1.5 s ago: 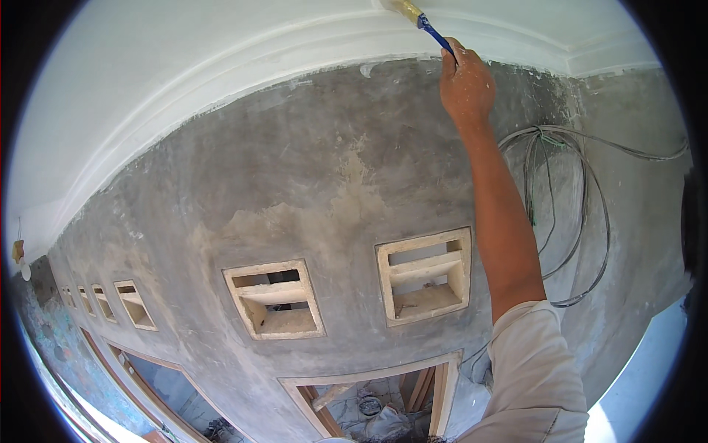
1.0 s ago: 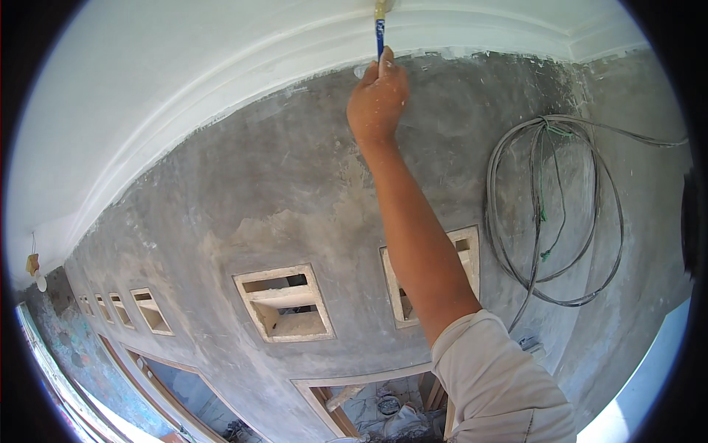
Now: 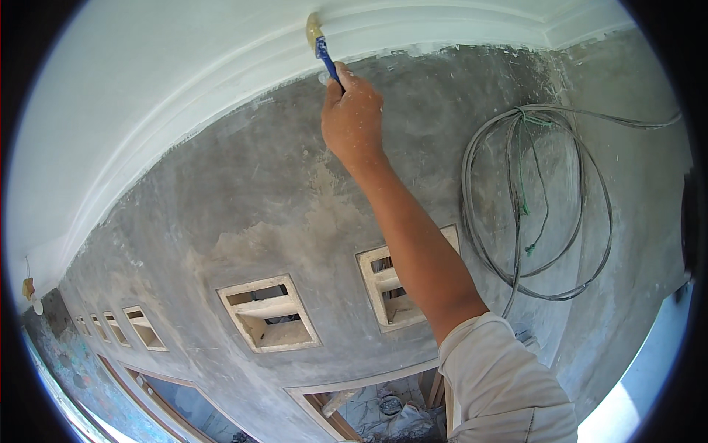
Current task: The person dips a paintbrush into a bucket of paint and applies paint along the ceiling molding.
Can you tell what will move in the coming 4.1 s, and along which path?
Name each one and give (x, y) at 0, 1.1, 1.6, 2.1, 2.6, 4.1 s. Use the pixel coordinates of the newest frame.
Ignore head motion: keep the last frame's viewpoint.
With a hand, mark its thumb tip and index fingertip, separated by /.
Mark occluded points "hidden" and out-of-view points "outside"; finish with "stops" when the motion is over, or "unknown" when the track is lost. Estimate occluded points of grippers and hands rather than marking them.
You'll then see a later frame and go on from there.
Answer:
blue-handled paintbrush: (324, 53) (180, 141) (355, 52) (174, 169) outside outside
right hand: (332, 84)/(340, 69) (199, 159)/(201, 143) (349, 77)/(363, 63) (194, 200)/(192, 177) outside (397, 440)/(388, 442)

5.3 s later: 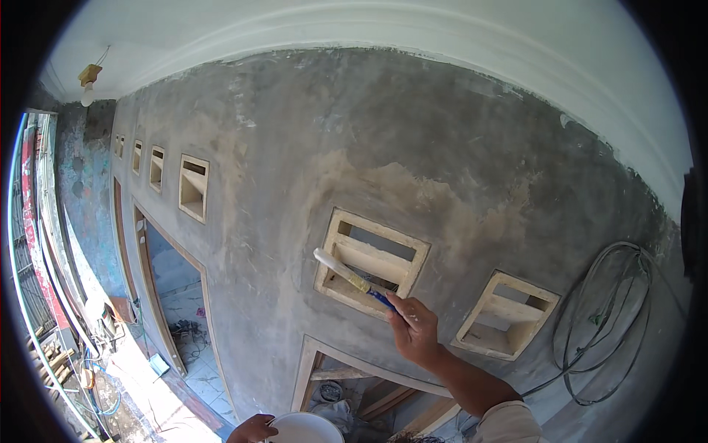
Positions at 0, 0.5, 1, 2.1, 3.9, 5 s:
blue-handled paintbrush: (367, 289) (392, 16) (387, 26) (366, 17) (285, 23) (365, 4)
right hand: (388, 313)/(387, 294) (408, 42)/(413, 29) (404, 52)/(409, 39) (339, 48)/(367, 34) (290, 47)/(298, 31) (387, 21)/(387, 8)

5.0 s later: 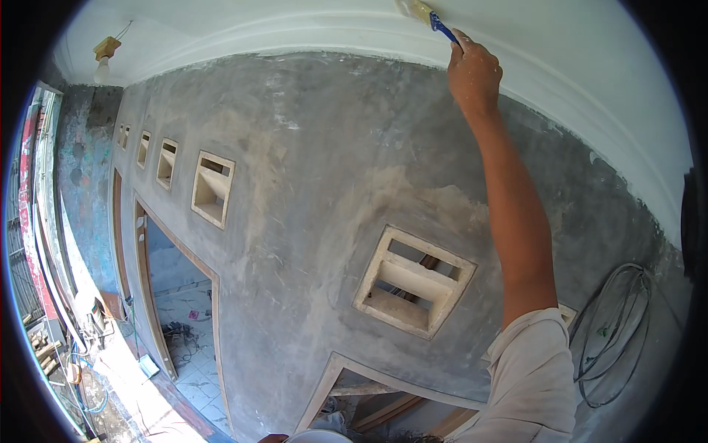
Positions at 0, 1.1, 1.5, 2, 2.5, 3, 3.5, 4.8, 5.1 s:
blue-handled paintbrush: (438, 24) (578, 97) (631, 172) (479, 210) outside outside outside outside outside
white paint bucket: (319, 437) (319, 436) (326, 435) outside outside outside outside outside outside
left hand: outside/(295, 442) outside/(284, 431) outside/(291, 436) outside/(292, 439) outside outside outside outside/(313, 442) outside/(307, 439)
right hand: (458, 46)/(457, 32) (589, 127)/(592, 116) (626, 193)/(633, 183) (497, 241)/(496, 222) outside/(385, 439) outside/(380, 439) (398, 442)/outside outside outside

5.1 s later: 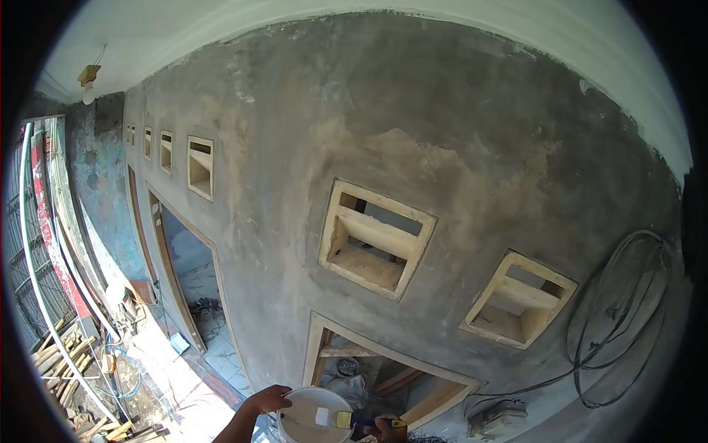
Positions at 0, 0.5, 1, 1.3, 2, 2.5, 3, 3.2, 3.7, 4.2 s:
blue-handled paintbrush: (357, 421) (389, 336) outside outside outside (618, 49) outside outside (575, 32) outside
white paint bucket: (315, 418) (318, 416) (312, 403) (309, 402) (308, 398) (319, 395) stops
right hand: (377, 420)/(372, 416) (420, 338)/(419, 335) outside outside outside (616, 41)/(615, 31) outside outside (573, 43)/(569, 36) outside

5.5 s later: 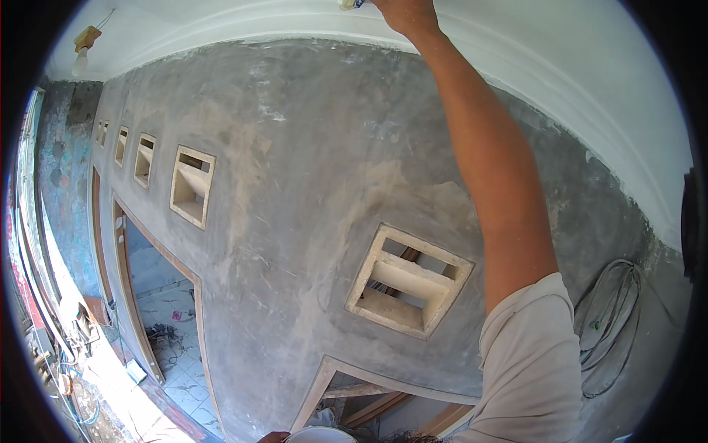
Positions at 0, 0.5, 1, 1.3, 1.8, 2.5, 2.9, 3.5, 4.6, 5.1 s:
blue-handled paintbrush: (355, 3) (608, 137) (396, 21) (580, 118) (410, 30) (567, 115) (532, 88) (513, 72) (361, 20) (574, 121)
white paint bucket: (321, 436) (322, 435) (319, 435) (318, 434) (318, 431) (324, 434) (318, 435) (322, 435) (315, 436) (301, 438)
left hand: outside/(290, 434) outside/(290, 434) outside/(291, 439) outside/(288, 435) outside/(288, 436) outside/(296, 437) outside/(289, 437) outside/(291, 434) (289, 441)/(283, 428) (280, 440)/(282, 431)
right hand: outside (602, 132)/(604, 128) (396, 39)/(394, 26) (559, 120)/(564, 110) (409, 50)/(409, 39) (547, 121)/(554, 114) (526, 98)/(529, 93) (491, 77)/(495, 69) (359, 40)/(356, 35) (571, 137)/(573, 134)

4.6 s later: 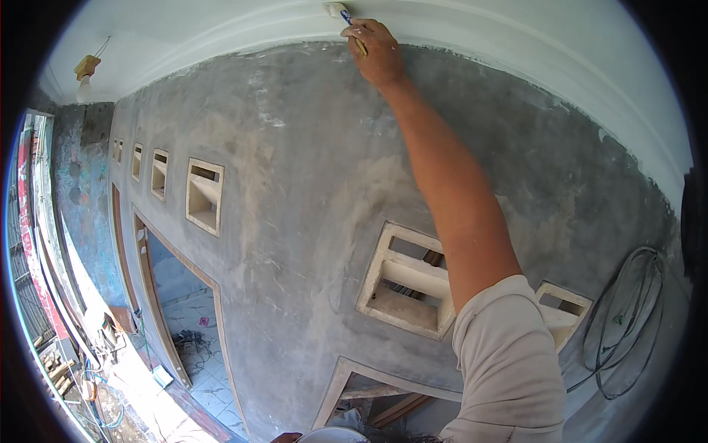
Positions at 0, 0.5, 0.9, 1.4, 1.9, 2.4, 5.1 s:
blue-handled paintbrush: (348, 21) (581, 101) (658, 186) (618, 137) (628, 129) (678, 187) outside
white paint bucket: (333, 436) (318, 438) (331, 438) (326, 433) (328, 428) (328, 430) outside
left hand: (307, 441)/(301, 428) (297, 440)/(300, 431) (298, 442)/(303, 435) (290, 441)/(293, 433) (290, 438)/(294, 430) (292, 438)/(295, 429) outside
right hand: (350, 41)/(345, 36) (580, 119)/(581, 116) (649, 186)/(650, 181) (615, 149)/(617, 145) (621, 138)/(623, 134) (678, 181)/(677, 177) outside

